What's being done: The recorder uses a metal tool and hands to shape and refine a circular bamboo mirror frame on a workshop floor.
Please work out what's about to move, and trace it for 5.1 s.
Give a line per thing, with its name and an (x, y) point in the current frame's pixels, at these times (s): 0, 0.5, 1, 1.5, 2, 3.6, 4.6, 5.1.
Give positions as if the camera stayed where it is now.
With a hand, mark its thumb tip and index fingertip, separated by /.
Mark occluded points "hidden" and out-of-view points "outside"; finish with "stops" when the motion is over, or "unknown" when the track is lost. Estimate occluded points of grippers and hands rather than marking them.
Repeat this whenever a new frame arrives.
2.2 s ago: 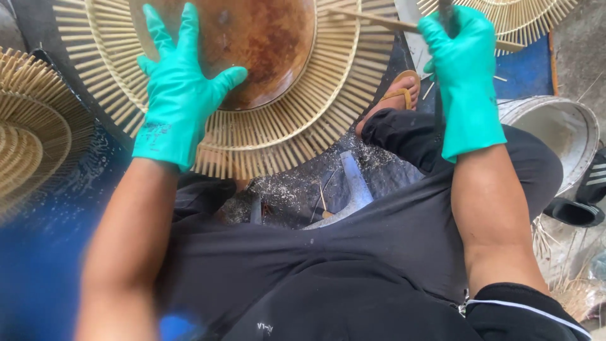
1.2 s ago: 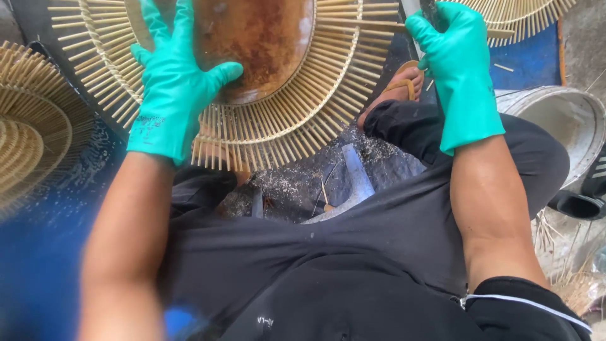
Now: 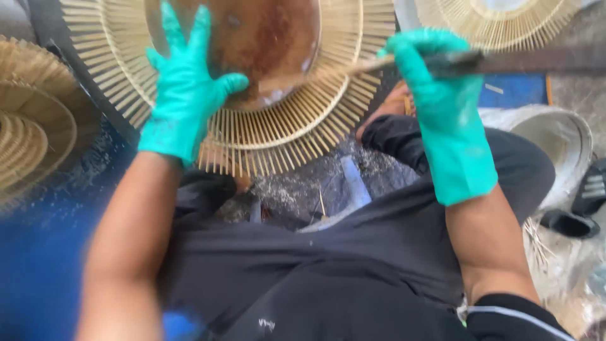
round bamboo mirror frame with brown center disc: (231, 21) (232, 12) (231, 20) (232, 16) (234, 18) (229, 45) (234, 18) (231, 21)
long dark metal knife: (492, 63) (472, 27) (467, 33) (475, 51) (481, 38) (451, 77) (483, 53) (444, 29)
thin bamboo stick: (369, 65) (431, 37) (405, 40) (357, 60) (375, 52) (352, 75) (377, 53) (406, 40)
left hand: (243, 81)/(199, 4) (240, 77)/(198, 2) (239, 77)/outside (236, 70)/outside (240, 78)/outside (226, 70)/(206, 24) (236, 79)/(204, 1) (240, 80)/(206, 2)
right hand: (405, 46)/(405, 42) (437, 24)/(454, 30) (424, 41)/(437, 44) (392, 44)/(408, 36) (412, 38)/(422, 34) (373, 68)/(379, 67) (415, 41)/(427, 37) (412, 35)/(424, 37)

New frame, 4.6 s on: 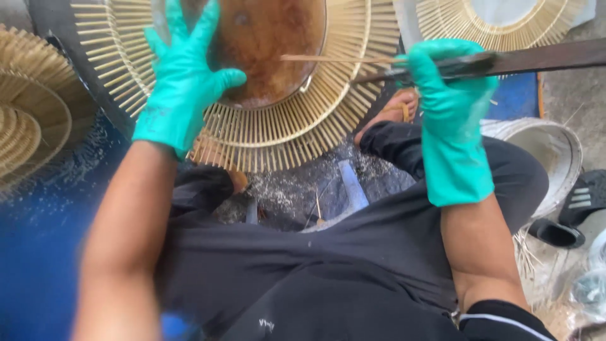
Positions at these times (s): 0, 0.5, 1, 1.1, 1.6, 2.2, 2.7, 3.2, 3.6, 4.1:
long dark metal knife: (488, 64) (446, 39) (470, 25) (460, 25) (501, 33) (505, 29) (447, 32) (474, 24) (453, 30) (451, 32)
thin bamboo stick: (383, 60) (408, 48) (433, 30) (427, 32) (428, 28) (444, 22) (414, 41) (439, 32) (420, 44) (419, 41)
left hand: (240, 80)/(212, 0) (243, 80)/(213, 1) (241, 76)/(213, 4) (246, 75)/(210, 1) (250, 77)/outside (241, 81)/(212, 5) (245, 76)/outside (251, 85)/(213, 8) (246, 86)/(213, 6) (250, 87)/(209, 14)
right hand: (421, 50)/(433, 46) (415, 44)/(427, 46) (432, 24)/(446, 29) (427, 24)/(441, 29) (455, 22)/(469, 21) (459, 16)/(469, 19) (420, 34)/(434, 37) (443, 18)/(456, 24) (423, 36)/(437, 38) (425, 30)/(438, 35)

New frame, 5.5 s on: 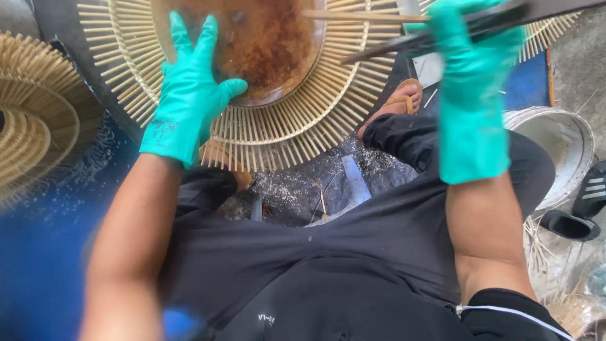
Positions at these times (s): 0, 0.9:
long dark metal knife: (488, 21) (440, 31)
thin bamboo stick: (412, 18) (404, 37)
right hand: (440, 10)/(450, 11) (413, 31)/(429, 36)

